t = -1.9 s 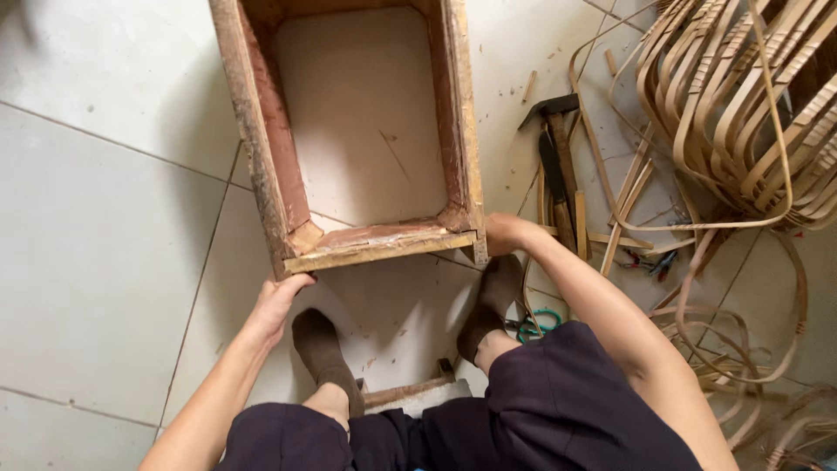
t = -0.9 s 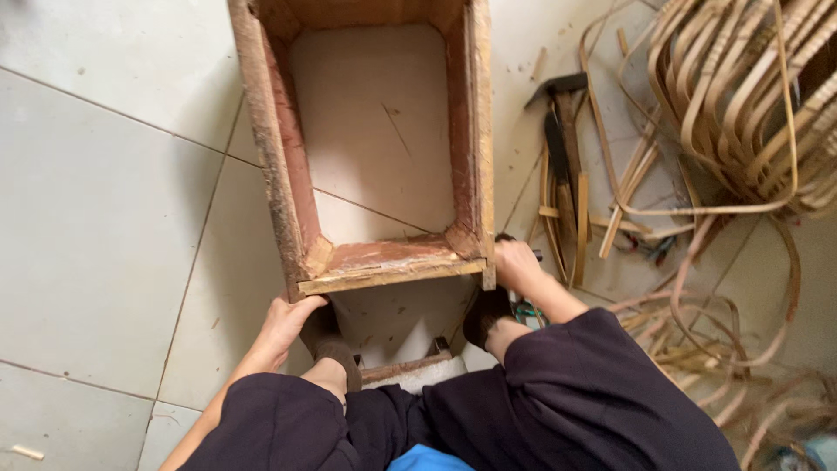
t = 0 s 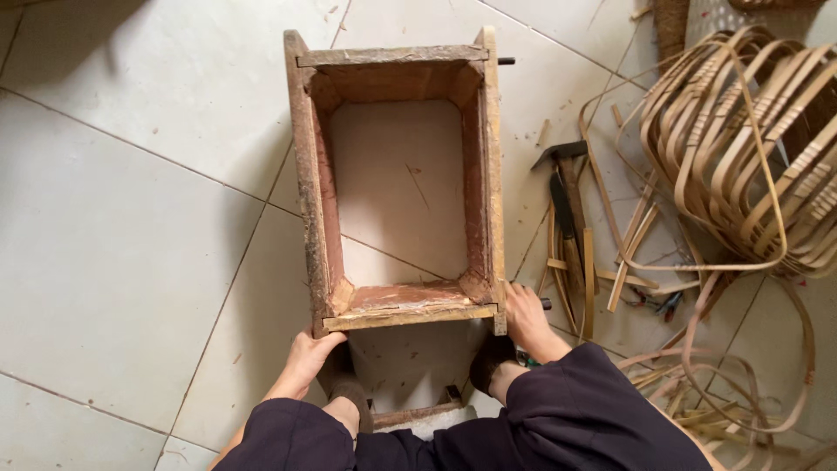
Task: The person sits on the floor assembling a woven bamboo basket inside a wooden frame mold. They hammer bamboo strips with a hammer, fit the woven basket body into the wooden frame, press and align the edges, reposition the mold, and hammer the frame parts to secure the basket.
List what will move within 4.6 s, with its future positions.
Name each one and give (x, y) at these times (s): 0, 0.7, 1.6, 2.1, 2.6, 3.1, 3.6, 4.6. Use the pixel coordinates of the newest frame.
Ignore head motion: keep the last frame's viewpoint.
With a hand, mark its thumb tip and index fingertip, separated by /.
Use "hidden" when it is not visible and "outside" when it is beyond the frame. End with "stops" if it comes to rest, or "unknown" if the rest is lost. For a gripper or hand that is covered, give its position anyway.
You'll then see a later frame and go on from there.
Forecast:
wooden frame mold: (399, 187) (422, 184) (402, 204) (362, 210) (352, 211) (356, 231) (407, 238) (428, 235)
black T-handle socket wrench: (531, 301) (546, 303) (516, 303) (521, 218) (527, 113) (497, 89) (535, 88) hidden
left hand: (340, 335)/(339, 326) (356, 339)/(344, 321) (338, 350)/(324, 341) (305, 368)/(299, 364) (233, 95)/(211, 84) (266, 74)/(270, 86) (309, 84)/(315, 96) (338, 83)/(320, 78)
right hand: (503, 312)/(495, 299) (507, 313)/(506, 306) (494, 330)/(491, 324) (474, 347)/(470, 336) (511, 117)/(499, 103) (471, 95)/(463, 83) (477, 85)/(480, 66) (499, 117)/(502, 111)

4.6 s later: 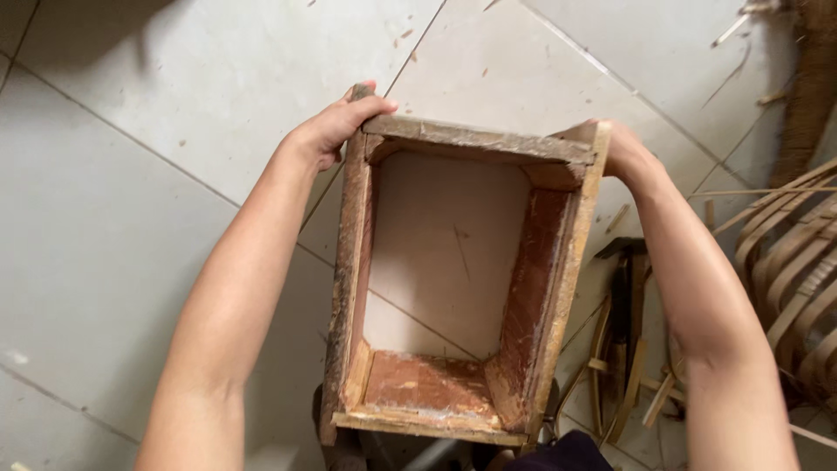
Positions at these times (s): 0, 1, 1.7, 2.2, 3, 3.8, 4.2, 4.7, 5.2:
wooden frame mold: (455, 275) (464, 274) (470, 278) (459, 273) (463, 269) (460, 256) (448, 256) (449, 251) (451, 245)
black T-handle socket wrench: hidden hidden (636, 160) (634, 159) (629, 156) (615, 274) (594, 329) (564, 381) (558, 385)
left hand: (393, 107)/(372, 87) (413, 108)/(387, 86) (410, 114)/(391, 95) (407, 108)/(387, 85) (398, 97)/(367, 75) (391, 208)/(368, 157) (377, 206)/(356, 172) (435, 131)/(430, 79) (431, 120)/(403, 94)
right hand: (560, 162)/(563, 154) (567, 144)/(569, 142) (571, 155)/(573, 147) (568, 159)/(573, 154) (576, 136)/(579, 129) (591, 219)/(594, 203) (567, 265)/(572, 237) (560, 372)/(564, 351) (560, 378)/(556, 376)

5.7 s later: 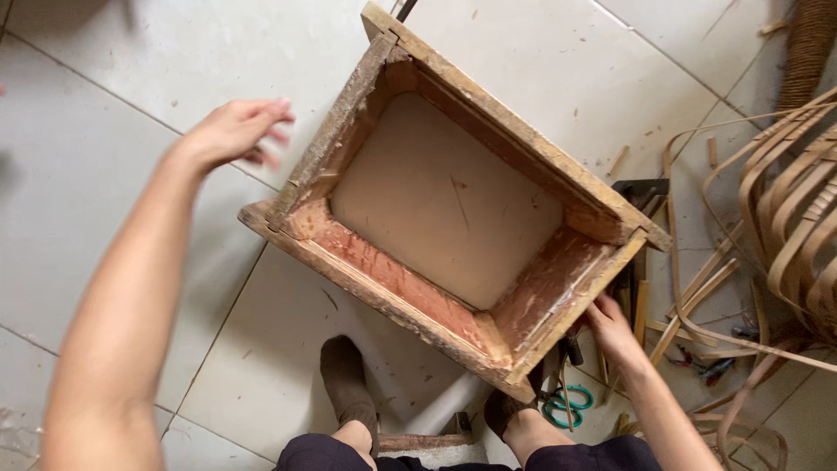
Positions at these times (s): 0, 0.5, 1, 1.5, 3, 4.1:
wooden frame mold: (451, 209) (461, 220) (464, 212) (459, 198) (442, 171) (467, 232)
knife with wooden handle: (624, 285) hidden hidden hidden (606, 263) (601, 321)
left hand: (295, 113)/(297, 124) (292, 171)/(293, 151) (252, 252)/(238, 227) (309, 271)/(307, 253) (382, 313)/(384, 301) (551, 343)/(599, 352)
right hand: (585, 289)/(574, 286) (591, 303)/(590, 292) (629, 232)/(630, 192) (601, 178)/(600, 150) (582, 254)/(596, 232) (604, 315)/(594, 264)

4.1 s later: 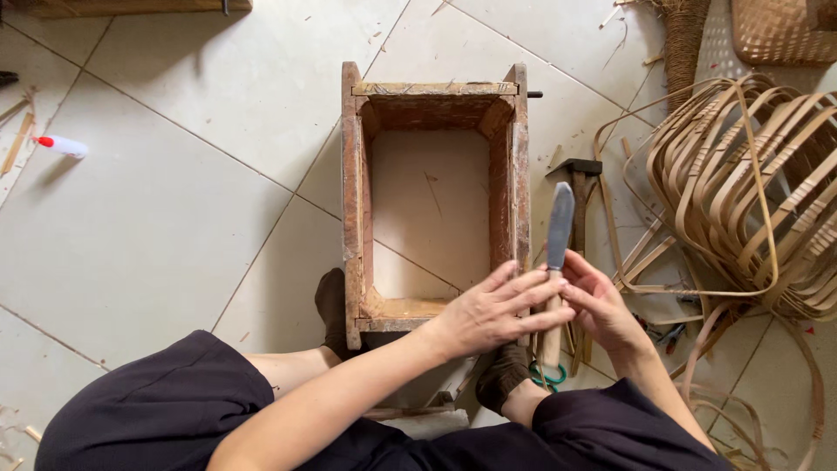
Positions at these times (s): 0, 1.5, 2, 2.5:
knife with wooden handle: (555, 272) (525, 405) (545, 408) (552, 422)
claw hammer: (578, 209) (783, 216) (641, 371) (609, 388)
left hand: (520, 310)/(559, 306) (585, 437)/(542, 426) (602, 439)/(574, 431) (617, 457)/(582, 452)
right hand: (567, 290)/(556, 252) (771, 256)/(763, 235) (653, 378)/(632, 362) (613, 399)/(603, 390)

